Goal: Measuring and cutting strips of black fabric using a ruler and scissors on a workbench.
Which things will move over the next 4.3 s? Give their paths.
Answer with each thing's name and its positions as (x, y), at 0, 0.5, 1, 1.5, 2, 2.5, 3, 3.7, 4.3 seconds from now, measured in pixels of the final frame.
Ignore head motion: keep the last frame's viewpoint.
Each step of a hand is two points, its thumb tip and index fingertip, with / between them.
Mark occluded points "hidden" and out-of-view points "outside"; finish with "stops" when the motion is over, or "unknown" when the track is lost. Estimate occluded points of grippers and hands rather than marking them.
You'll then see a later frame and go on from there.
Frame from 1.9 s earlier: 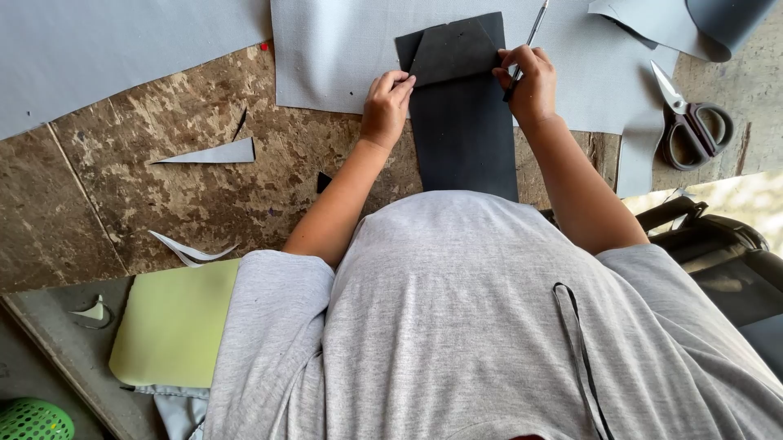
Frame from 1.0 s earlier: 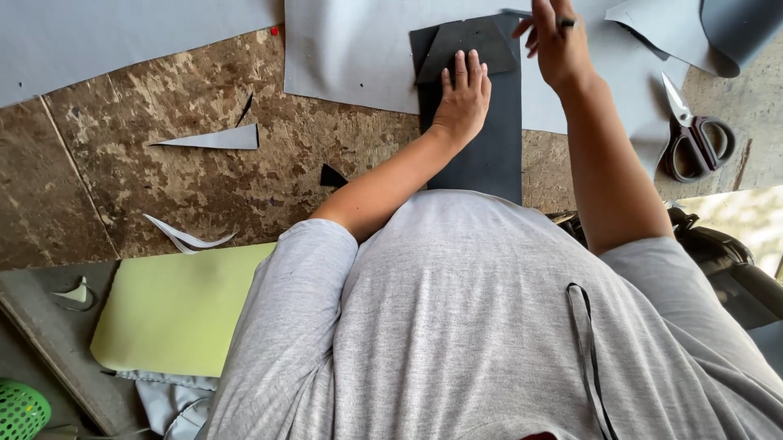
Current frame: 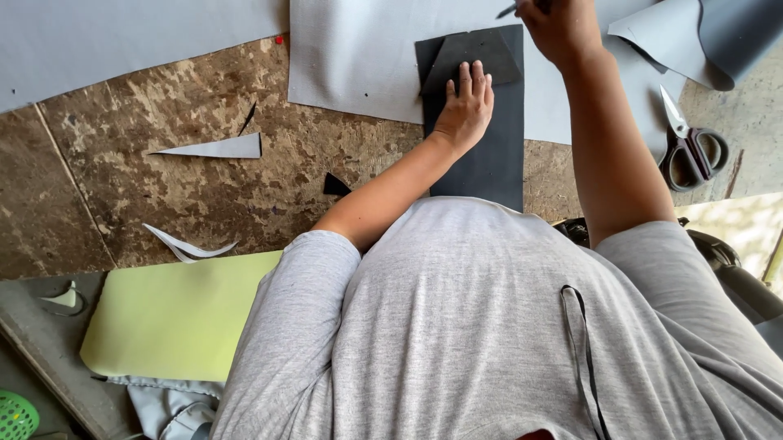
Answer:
black trapezoid template with woven texture: (470, 54) (471, 55) (476, 59) (495, 45) (448, 21) (531, 55) (543, 138) (496, 70) (476, 81)
pen: (516, 7) (564, 63) (614, 112) (593, 125) stops
scissors with maroon handles: (684, 141) (684, 141) (684, 141) (684, 141) (685, 142) (582, 121) (638, 120) (626, 132) (551, 170)
left hand: (479, 98)/(489, 74) (479, 95)/(489, 73) (417, 14)/(421, 8) (475, 59)/(477, 19) (440, 34)/(423, 8) (513, 83)/(492, 48) (517, 142)/(518, 147) (551, 98)/(545, 73) (541, 101)/(541, 84)
right hand: (528, 4)/(533, 18) (533, 50)/(535, 56) (589, 128)/(566, 103) (644, 131)/(654, 103) (674, 170)/(715, 152) (592, 136)/(574, 111) (663, 132)/(622, 94) (605, 155)/(614, 115) (531, 223)/(539, 155)

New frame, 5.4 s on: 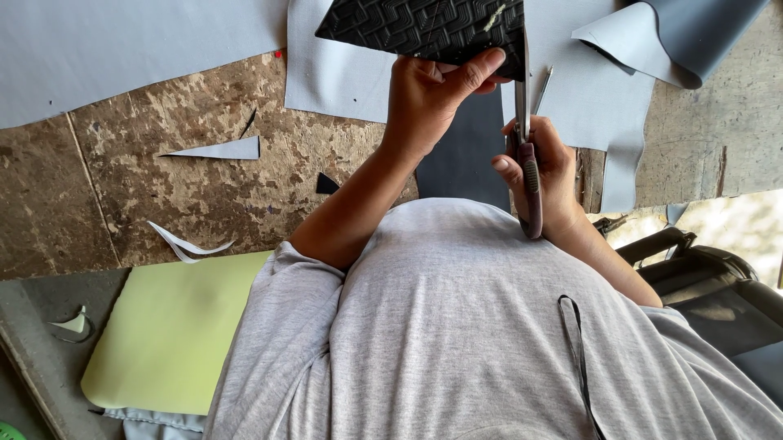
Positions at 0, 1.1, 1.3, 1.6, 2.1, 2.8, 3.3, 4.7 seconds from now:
black trapezoid template with woven texture: (431, 24) (423, 23) (438, 30) (459, 39) (459, 41) (438, 56) (449, 73) (451, 118)
scissors with maroon handles: (525, 139) (524, 141) (530, 133) (539, 126) (540, 126) (620, 91) (629, 129) (629, 129)
left hand: (497, 59)/(497, 53) (484, 60)/(486, 61) (500, 79)/(501, 67) (514, 95)/(515, 90) (512, 92)/(511, 82) (481, 87)/(480, 79) (485, 108)/(486, 102) (415, 119)/(414, 103)
right hand: (495, 158)/(509, 136) (498, 161)/(507, 124) (498, 154)/(513, 115) (505, 141)/(524, 114) (500, 144)/(530, 106) (592, 96)/(623, 92) (560, 85)/(550, 80) (465, 143)/(469, 109)

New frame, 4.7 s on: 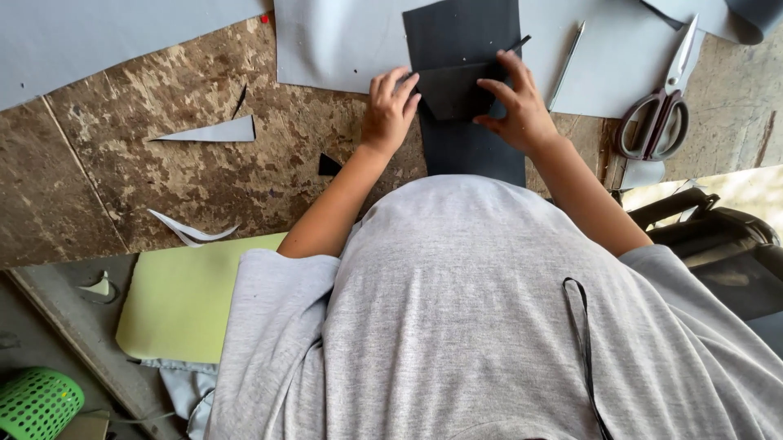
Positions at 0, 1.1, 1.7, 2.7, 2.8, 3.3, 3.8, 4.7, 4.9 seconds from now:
black trapezoid template with woven texture: (460, 90) (467, 87) (475, 84) (475, 82) (473, 80) (469, 77) (470, 80) (473, 78) (476, 77)
pen: (565, 67) (565, 67) (565, 67) (583, 77) (602, 59) (552, 61) (526, 52) stops
thin black offcut: (520, 43) (520, 43) (518, 51) (638, 28) stops
left hand: (419, 92)/(418, 73) (435, 98)/(451, 88) (450, 114)/(458, 86) (445, 90)/(453, 66) (439, 78)/(448, 48) (418, 67)/(421, 51) (421, 71)/(423, 62) (446, 71)/(455, 69) (450, 69)/(456, 60)
right hand: (475, 118)/(480, 81) (478, 115)/(483, 74) (522, 68)/(514, 42) (570, 90)/(576, 83) (582, 82)/(573, 71) (511, 73)/(541, 52) (497, 94)/(515, 64) stops

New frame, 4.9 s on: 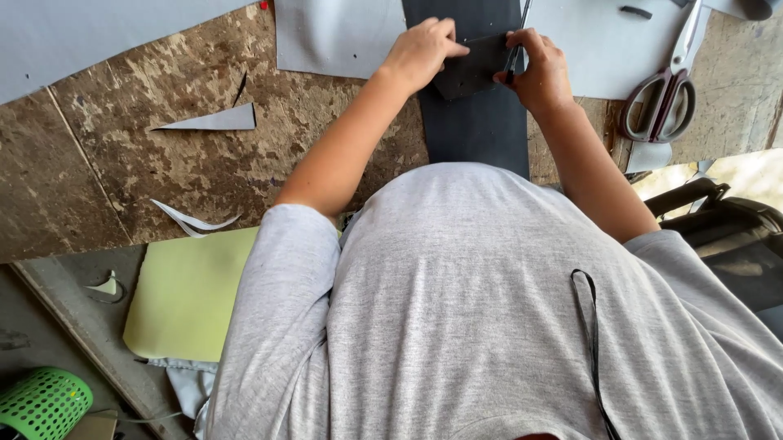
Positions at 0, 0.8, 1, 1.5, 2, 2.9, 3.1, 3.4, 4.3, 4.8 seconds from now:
black trapezoid template with woven texture: (472, 65) (473, 57) (485, 46) (472, 60) (474, 61) (466, 51) (466, 51) (473, 91) (458, 73) (464, 71)
pen: (521, 29) (460, 87) (442, 77) (471, 101) (557, 65) (591, 79) (588, 84) (591, 89) (540, 59) (546, 56)
left hand: (447, 58)/(452, 48) (433, 50)/(479, 39) (452, 54)/(473, 42) (481, 40)/(460, 46) (479, 44)/(453, 54) (410, 8)/(411, 6) (428, 48)/(418, 9) (433, 99)/(435, 85) (393, 99)/(394, 84) (415, 107)/(417, 95)
right hand: (496, 77)/(513, 45) (459, 94)/(455, 83) (438, 77)/(437, 74) (470, 102)/(467, 104) (550, 62)/(545, 68) (582, 71)/(572, 67) (575, 74)/(564, 76) (547, 93)/(558, 87) (513, 86)/(516, 80) (507, 86)/(523, 74)

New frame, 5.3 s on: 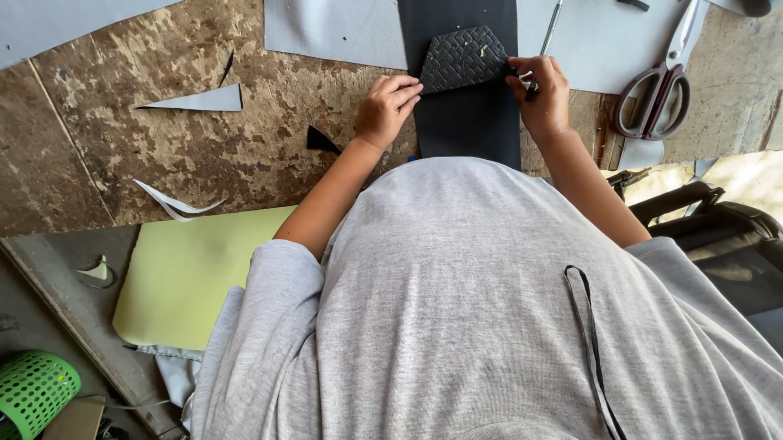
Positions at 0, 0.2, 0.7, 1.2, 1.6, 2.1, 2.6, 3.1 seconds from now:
pen: (544, 48) (546, 46) (547, 44) (546, 47) (549, 47) (548, 44) (555, 22) (551, 49)
left hand: (417, 94)/(421, 85) (418, 93)/(421, 83) (418, 92)/(421, 82) (419, 92)/(422, 82) (419, 90)/(422, 81) (446, 88)/(459, 73) (475, 90)/(495, 63) (473, 86)/(493, 59)
right hand: (512, 77)/(520, 73) (513, 76)/(520, 73) (513, 75)/(521, 72) (515, 75)/(522, 73) (518, 74)/(526, 73) (517, 71)/(526, 71) (561, 12)/(538, 10) (535, 28)/(522, 53)

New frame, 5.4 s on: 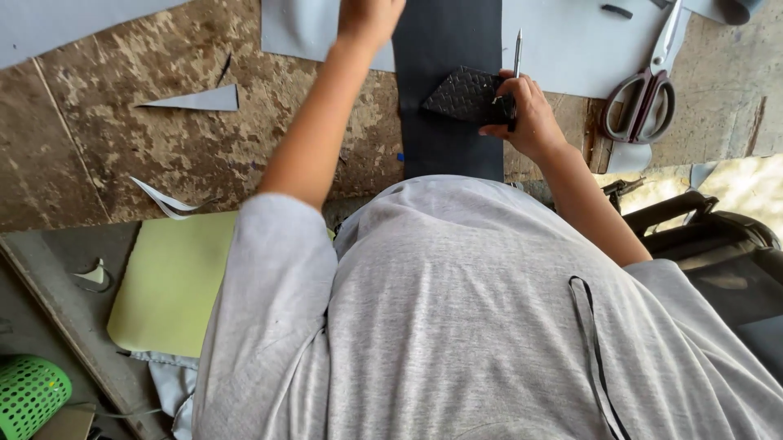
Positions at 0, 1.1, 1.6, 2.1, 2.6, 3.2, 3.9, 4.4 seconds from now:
black trapezoid template with woven texture: (470, 95) (447, 24) (451, 20) (452, 18) (450, 17) (449, 16) (456, 24) (456, 14)
pen: (515, 79) (494, 10) (500, 8) (500, 5) (497, 4) (499, 4) (501, 31) (412, 34)
right hand: (482, 131)/(500, 93) (462, 50)/(480, 27) (469, 47)/(485, 25) (469, 45)/(486, 25) (467, 43)/(483, 25) (468, 42)/(486, 23) (496, 27)/(492, 14) (405, 31)/(401, 29)

